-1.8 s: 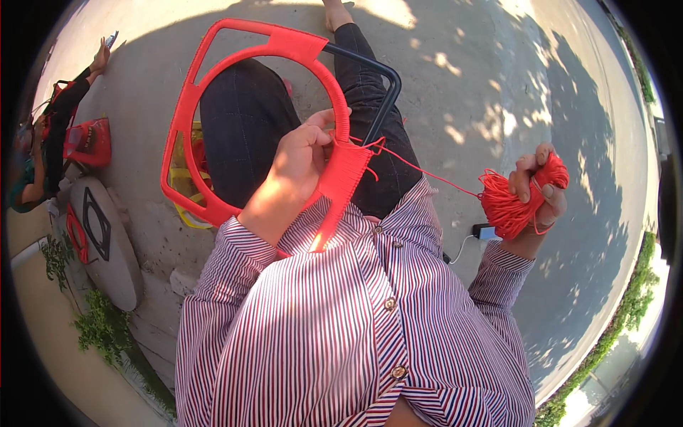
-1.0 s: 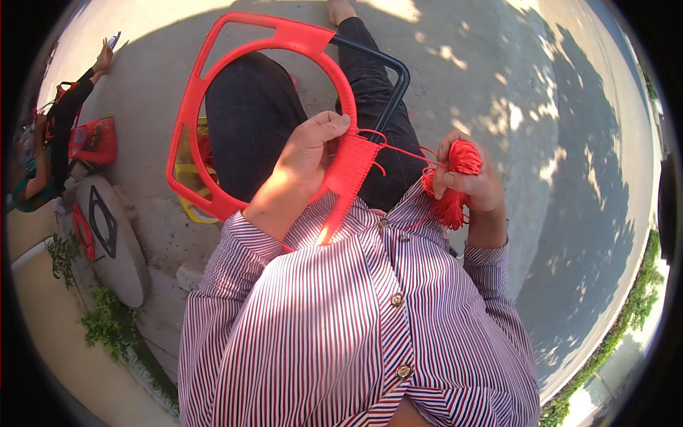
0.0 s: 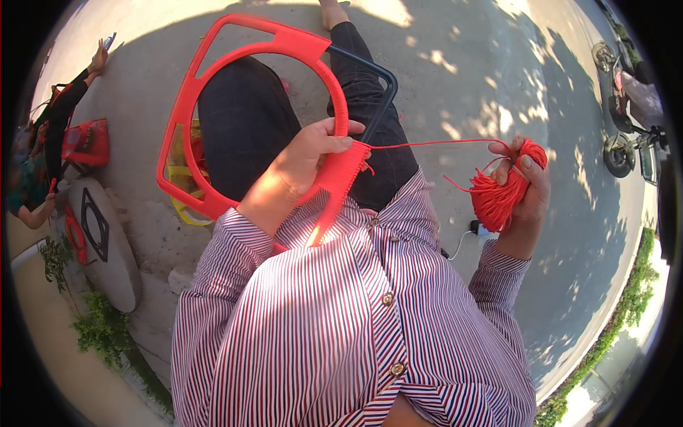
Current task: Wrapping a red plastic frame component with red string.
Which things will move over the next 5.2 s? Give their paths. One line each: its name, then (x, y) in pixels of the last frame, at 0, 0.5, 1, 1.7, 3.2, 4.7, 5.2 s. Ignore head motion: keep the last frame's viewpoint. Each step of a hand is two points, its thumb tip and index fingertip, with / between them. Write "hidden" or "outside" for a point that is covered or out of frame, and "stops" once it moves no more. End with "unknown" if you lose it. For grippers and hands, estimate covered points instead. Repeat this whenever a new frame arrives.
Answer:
red and black plastic frame: (269, 129) (266, 123) (267, 125) (250, 128) (254, 138) (269, 127) (257, 134)
bundle of red string: (506, 190) (390, 212) (364, 111) (398, 190) (410, 114) (379, 86) (479, 130)
left hand: (351, 138)/(359, 127) (351, 117)/(352, 131) (354, 131)/(357, 140) (319, 117)/(321, 123) (306, 110)/(318, 95) (356, 134)/(359, 136) (333, 120)/(334, 126)
right hand: (531, 161)/(521, 148) (406, 213)/(387, 179) (369, 123)/(393, 55) (382, 176)/(392, 159) (411, 90)/(388, 70) (435, 102)/(419, 82) (526, 104)/(501, 95)

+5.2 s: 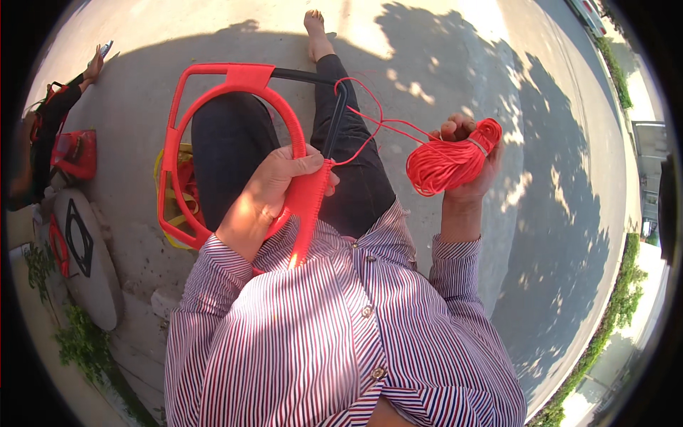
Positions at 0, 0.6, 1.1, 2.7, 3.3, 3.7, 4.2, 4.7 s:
red and black plastic frame: (248, 163) (242, 165) (242, 165) (246, 162) (238, 165) (225, 170) (230, 168) (239, 167)
bundle of red string: (452, 160) (369, 180) (404, 226) (334, 127) (394, 176) (455, 239) (433, 200) (342, 139)
left hand: (318, 153)/(318, 159) (320, 152)/(321, 156) (320, 149)/(326, 147) (330, 157)/(331, 165) (319, 153)/(322, 161) (297, 139)/(305, 150) (296, 142)/(301, 139) (289, 141)/(282, 104)
right hand: (498, 133)/(474, 127) (372, 166)/(375, 145) (399, 223)/(401, 199) (324, 134)/(328, 84) (384, 155)/(391, 120) (487, 210)/(468, 208) (454, 182)/(437, 176) (313, 100)/(323, 103)

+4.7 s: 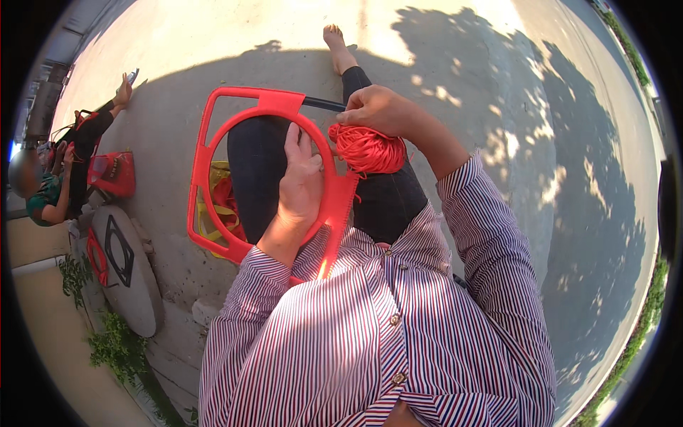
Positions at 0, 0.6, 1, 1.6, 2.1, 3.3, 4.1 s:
bundle of red string: (368, 148) (336, 130) (434, 151) (401, 197) (448, 223) (364, 143) (437, 164)
left hand: (316, 154)/(308, 120) (287, 133)/(334, 127) (322, 146)/(350, 152) (358, 171)/(358, 175) (351, 159)/(352, 163) (361, 167)/(357, 172) (355, 163)/(352, 170)
right hand: (335, 114)/(347, 116) (367, 165)/(374, 147) (479, 163)/(464, 145) (398, 180)/(382, 166) (449, 213)/(439, 203) (359, 147)/(359, 89) (457, 162)/(461, 128)

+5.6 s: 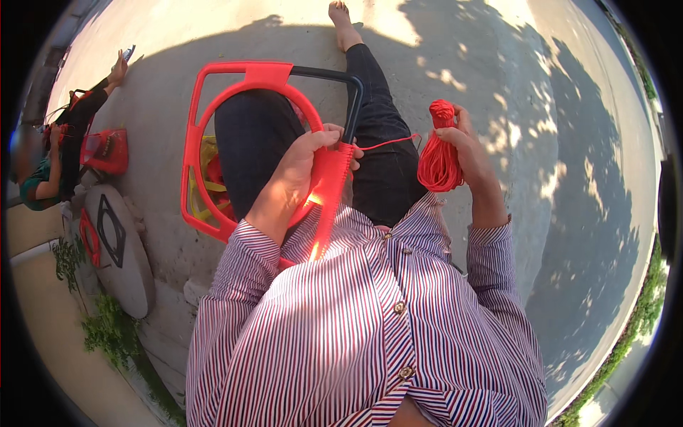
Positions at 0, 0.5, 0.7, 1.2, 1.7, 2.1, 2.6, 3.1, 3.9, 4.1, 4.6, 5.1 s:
bundle of red string: (441, 149) (377, 89) (346, 81) (405, 124) (523, 179) (433, 186) (497, 169) (395, 187) (353, 113) (369, 107) (457, 181) (471, 237)
left hand: (337, 134)/(345, 134) (324, 135)/(322, 95) (321, 123)/(347, 108) (323, 125)/(347, 131) (353, 146)/(353, 147) (354, 138)/(361, 144) (345, 136)/(349, 141) (350, 144)/(351, 148) (350, 154)/(350, 158) (349, 151)/(354, 153) (344, 133)/(344, 139) (330, 128)/(331, 130)
right hand: (439, 128)/(437, 119) (342, 117)/(322, 92) (397, 102)/(417, 69) (432, 134)/(429, 108) (544, 161)/(537, 145) (415, 190)/(423, 173) (515, 137)/(505, 138) (385, 181)/(376, 130) (339, 137)/(342, 108) (368, 105)/(389, 86) (470, 159)/(459, 150) (471, 208)/(468, 212)

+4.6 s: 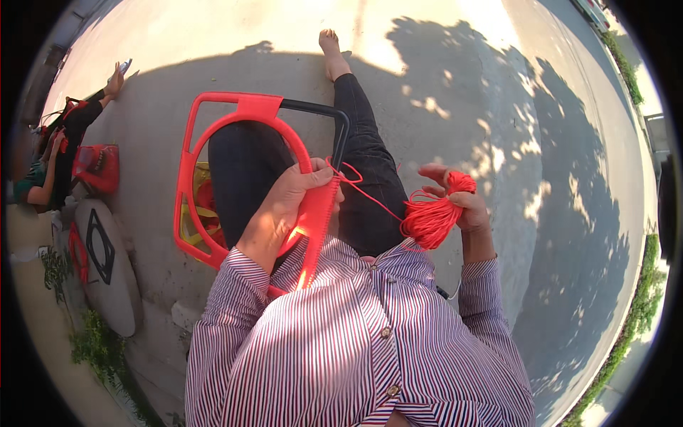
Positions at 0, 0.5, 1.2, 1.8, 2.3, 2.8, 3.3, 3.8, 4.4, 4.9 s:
bundle of red string: (439, 211) (454, 262) (358, 159) (320, 142) (318, 141) (317, 141) (316, 140) (394, 142) (407, 209) (409, 266)
left hand: (330, 168)/(330, 173) (317, 162)/(318, 164) (301, 166)/(295, 134) (274, 142)/(315, 129) (276, 143)/(311, 131) (276, 144)/(310, 131) (271, 141)/(313, 131) (299, 149)/(326, 153) (341, 177)/(346, 182) (335, 164)/(343, 175)
right hand: (452, 190)/(441, 181) (455, 235)/(451, 239) (330, 134)/(344, 127) (358, 172)/(366, 152) (384, 155)/(385, 156) (369, 135)/(368, 128) (353, 167)/(363, 138) (430, 148)/(431, 129) (413, 180)/(409, 162) (401, 286)/(397, 252)

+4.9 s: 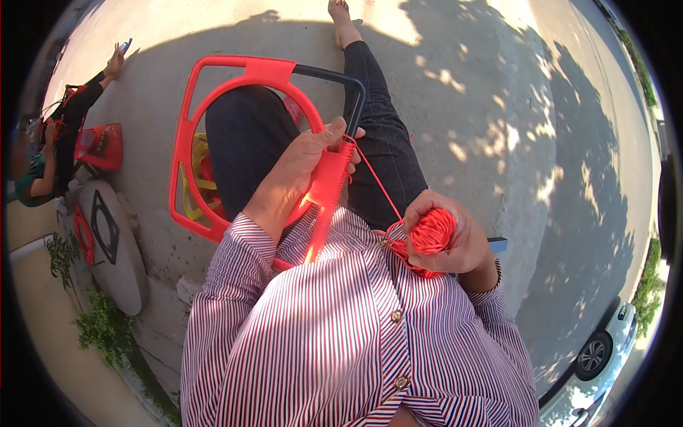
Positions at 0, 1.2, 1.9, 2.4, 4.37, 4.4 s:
red and black plastic frame: (261, 155) (270, 134) (274, 129) (258, 149) (261, 155) (261, 155)
bundle of red string: (425, 240) (372, 166) (344, 98) (424, 172) (367, 88) (363, 94)
left hand: (346, 127)/(355, 139) (326, 137)/(325, 138) (339, 138)/(343, 133) (339, 134)/(336, 140) (307, 120)/(307, 100) (306, 120)/(302, 96)
right hand: (415, 262)/(413, 224) (353, 154)/(362, 90) (335, 119)/(334, 75) (412, 164)/(424, 146) (370, 106)/(357, 84) (359, 109)/(344, 89)

